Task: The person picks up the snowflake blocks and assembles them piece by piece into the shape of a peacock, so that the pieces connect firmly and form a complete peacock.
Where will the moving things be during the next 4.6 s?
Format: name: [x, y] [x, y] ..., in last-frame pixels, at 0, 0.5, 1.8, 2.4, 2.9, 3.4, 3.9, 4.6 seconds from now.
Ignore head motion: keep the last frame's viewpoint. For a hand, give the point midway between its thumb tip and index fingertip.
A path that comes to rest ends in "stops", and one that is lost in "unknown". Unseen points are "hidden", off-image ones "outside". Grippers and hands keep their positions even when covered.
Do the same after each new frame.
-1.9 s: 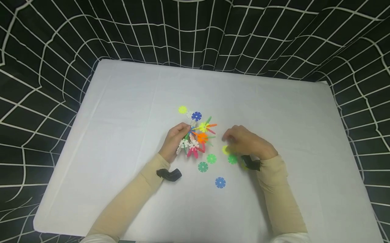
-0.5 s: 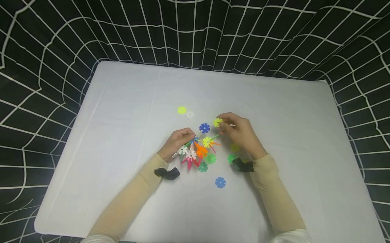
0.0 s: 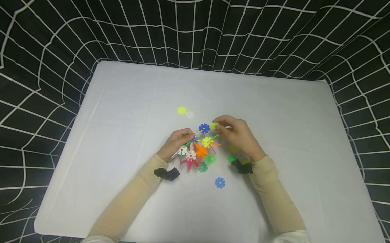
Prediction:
left hand: [198, 139] [200, 137] [201, 132] [201, 135] [202, 133] [202, 134] [201, 134] [198, 129]
right hand: [219, 126] [218, 127] [218, 127] [215, 129] [215, 131] [215, 132] [214, 132] [214, 157]

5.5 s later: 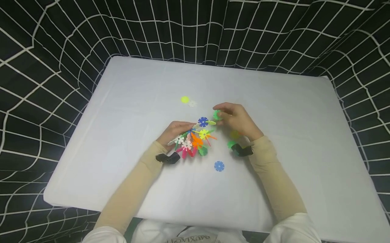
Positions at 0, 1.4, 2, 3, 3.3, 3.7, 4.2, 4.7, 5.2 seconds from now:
multicolored snowflake-block peacock assembly: [194, 140] [194, 139] [194, 139] [194, 135] [194, 134] [193, 133] [200, 124] [202, 122] [207, 122]
yellow snowflake disc: [211, 123] [210, 124] [210, 125] [208, 119] [208, 118] [208, 116] [198, 104] [195, 103] [200, 101]
light green snowflake disc: [216, 115] [208, 117] [208, 119] [207, 113] [206, 112] [206, 111] [193, 101] [189, 101] [193, 101]
snowflake-block branch with dark blue center: [203, 122] [202, 122] [202, 123] [200, 118] [200, 116] [199, 116] [192, 109] [191, 109] [196, 109]
snowflake-block branch with yellow center and orange tips: [204, 134] [204, 134] [204, 134] [203, 130] [204, 128] [202, 127] [202, 115] [202, 112] [207, 111]
left hand: [199, 126] [199, 126] [199, 126] [197, 122] [197, 123] [196, 123] [193, 121] [194, 122] [197, 122]
right hand: [219, 113] [214, 117] [213, 118] [209, 141] [204, 142] [203, 143] [213, 119] [210, 110] [213, 109]

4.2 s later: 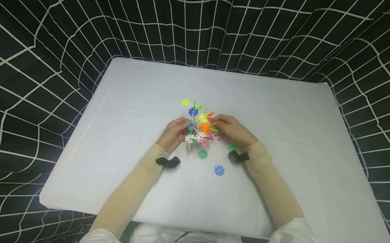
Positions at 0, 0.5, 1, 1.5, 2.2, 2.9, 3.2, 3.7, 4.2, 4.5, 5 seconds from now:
multicolored snowflake-block peacock assembly: [201, 127] [204, 125] [208, 125] [244, 120] [271, 126] [272, 127] [271, 127] [270, 126] [271, 126] [273, 127] [270, 123]
light green snowflake disc: [194, 104] [191, 104] [195, 104] [235, 95] [251, 101] [267, 107] [265, 108] stops
snowflake-block branch with dark blue center: [193, 112] [192, 112] [197, 112] [236, 103] [263, 114] stops
snowflake-block branch with yellow center and orange tips: [204, 118] [204, 115] [208, 114] [246, 107] [273, 117] stops
right hand: [214, 123] [212, 113] [215, 112] [253, 107] [284, 116] [275, 129] [274, 127] [272, 128] [274, 128] [284, 120] [274, 132]

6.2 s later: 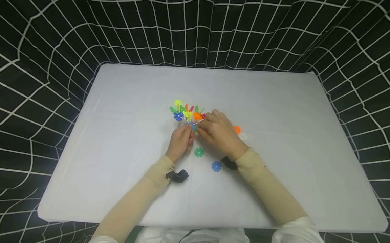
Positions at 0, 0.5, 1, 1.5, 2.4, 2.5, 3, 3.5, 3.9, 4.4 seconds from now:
multicolored snowflake-block peacock assembly: [193, 117] [195, 115] [193, 115] [204, 126] [223, 119] [224, 119] [221, 122] [216, 127] [214, 131] [215, 132]
snowflake-block branch with dark blue center: [178, 116] [162, 125] stops
snowflake-block branch with yellow center and orange tips: [188, 115] hidden hidden hidden [198, 131] [198, 131] [198, 128] [190, 115] [193, 120] [198, 122]
left hand: [196, 131] [193, 129] [192, 130] [193, 134] [191, 125] [194, 126] [200, 130] [195, 117] [199, 123] [201, 120]

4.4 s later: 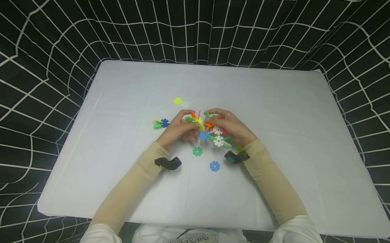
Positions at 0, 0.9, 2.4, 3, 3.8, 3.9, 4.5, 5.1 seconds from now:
multicolored snowflake-block peacock assembly: [215, 131] [200, 97] [209, 95] [208, 96] [211, 93] [213, 91] [219, 87] [216, 89]
snowflake-block branch with dark blue center: [163, 123] [163, 123] [163, 123] [163, 123] [163, 123] [163, 123] [164, 122] [180, 110]
snowflake-block branch with yellow center and orange tips: [197, 121] [182, 97] [191, 97] [192, 99] [190, 97] [194, 94] [201, 89] [199, 92]
left hand: [201, 119] [187, 97] [199, 94] [202, 98] [202, 95] [198, 93] [170, 121] [182, 109]
right hand: [209, 116] [240, 95] [213, 110] [214, 111] [214, 110] [215, 109] [220, 104] [217, 106]

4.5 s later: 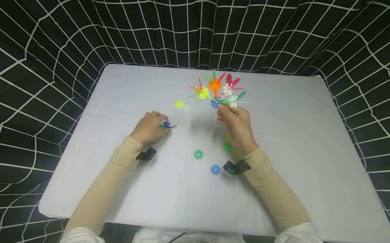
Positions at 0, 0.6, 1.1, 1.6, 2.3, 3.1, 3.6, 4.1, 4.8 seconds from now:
multicolored snowflake-block peacock assembly: [221, 91] [217, 93] [218, 93] [213, 95] [210, 96] [208, 99] [207, 99] stops
snowflake-block branch with dark blue center: [166, 125] [182, 113] [194, 118] [196, 123] [190, 117] [190, 120] [187, 120] [189, 119] [184, 111]
snowflake-block branch with yellow center and orange tips: [203, 92] [200, 95] [200, 95] [196, 99] [194, 100] [193, 103] stops
left hand: [171, 123] [184, 112] [198, 116] [203, 118] [196, 114] [196, 118] [194, 117] [199, 119] [199, 114]
right hand: [221, 108] [219, 109] [219, 109] [216, 112] [214, 114] [212, 117] [211, 117] [210, 118] [210, 121]

